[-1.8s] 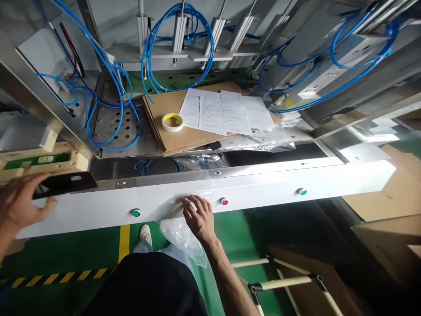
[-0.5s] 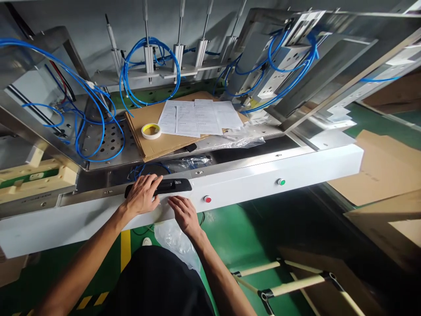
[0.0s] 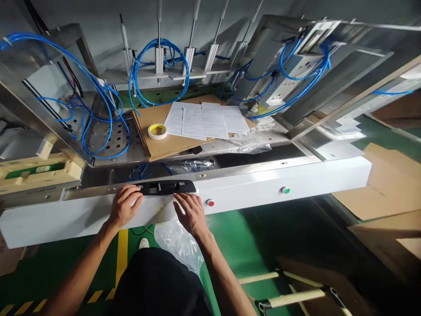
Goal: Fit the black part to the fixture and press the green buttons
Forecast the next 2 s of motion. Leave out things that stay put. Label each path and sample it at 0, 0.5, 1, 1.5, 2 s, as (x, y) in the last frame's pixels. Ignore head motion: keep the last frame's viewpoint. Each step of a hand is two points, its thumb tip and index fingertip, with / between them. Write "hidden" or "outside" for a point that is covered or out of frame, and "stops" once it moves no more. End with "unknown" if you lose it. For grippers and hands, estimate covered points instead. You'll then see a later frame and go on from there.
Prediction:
left hand: (141, 195)/(143, 196) (141, 186)/(137, 181) (160, 193)/(159, 178) stops
right hand: (177, 200)/(172, 193) (174, 186)/(172, 186) (176, 183)/(174, 175) (171, 193)/(164, 188) (166, 181)/(166, 180)

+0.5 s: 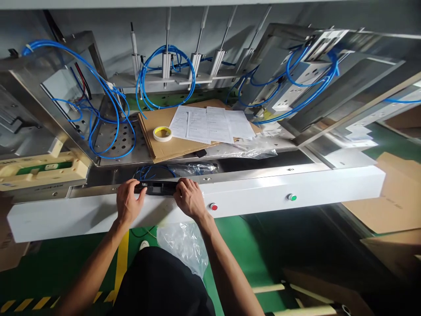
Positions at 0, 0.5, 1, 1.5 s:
left hand: (145, 188)/(141, 183) (163, 195)/(162, 181) (163, 194)/(163, 184) (164, 196)/(165, 182)
right hand: (177, 189)/(175, 189) (179, 186)/(177, 178) (174, 196)/(167, 190) (169, 184)/(169, 182)

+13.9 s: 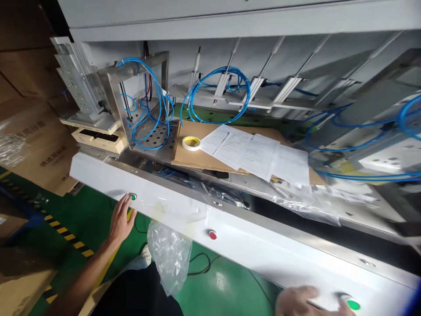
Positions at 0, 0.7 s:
left hand: (135, 208)/(133, 194) (156, 200)/(158, 182)

